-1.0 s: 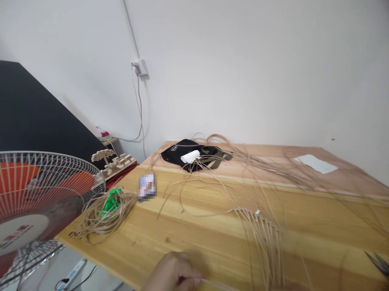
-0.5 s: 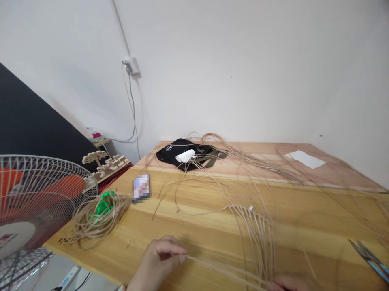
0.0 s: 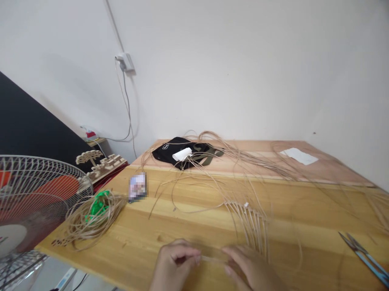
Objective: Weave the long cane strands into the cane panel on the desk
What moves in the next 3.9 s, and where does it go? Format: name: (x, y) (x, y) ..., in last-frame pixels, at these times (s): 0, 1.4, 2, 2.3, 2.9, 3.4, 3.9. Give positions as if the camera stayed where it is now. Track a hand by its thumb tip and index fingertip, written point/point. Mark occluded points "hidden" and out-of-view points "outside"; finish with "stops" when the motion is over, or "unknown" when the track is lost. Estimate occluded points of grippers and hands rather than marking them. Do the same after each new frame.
long cane strands: (213, 259) (211, 251) (211, 255) (212, 257) stops
left hand: (200, 257)/(203, 259) (204, 251)/(203, 249) (206, 255)/(207, 249) (206, 252)/(207, 251) stops

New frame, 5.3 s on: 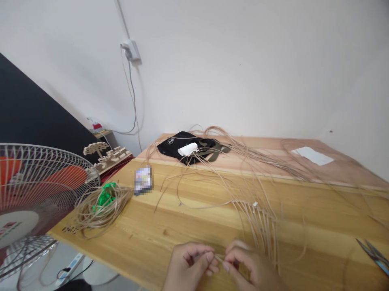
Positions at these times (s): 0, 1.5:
left hand: (213, 253)/(214, 254) (215, 262)/(220, 271)
right hand: (228, 263)/(227, 274) (223, 262)/(219, 273)

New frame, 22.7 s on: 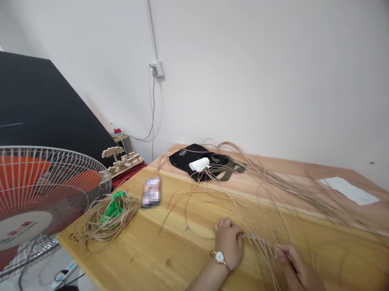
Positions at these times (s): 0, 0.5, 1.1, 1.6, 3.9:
left hand: (239, 233)/(246, 235) (239, 235)/(247, 235) (248, 238)/(251, 240) (256, 240)/(252, 240) (258, 239)/(252, 239)

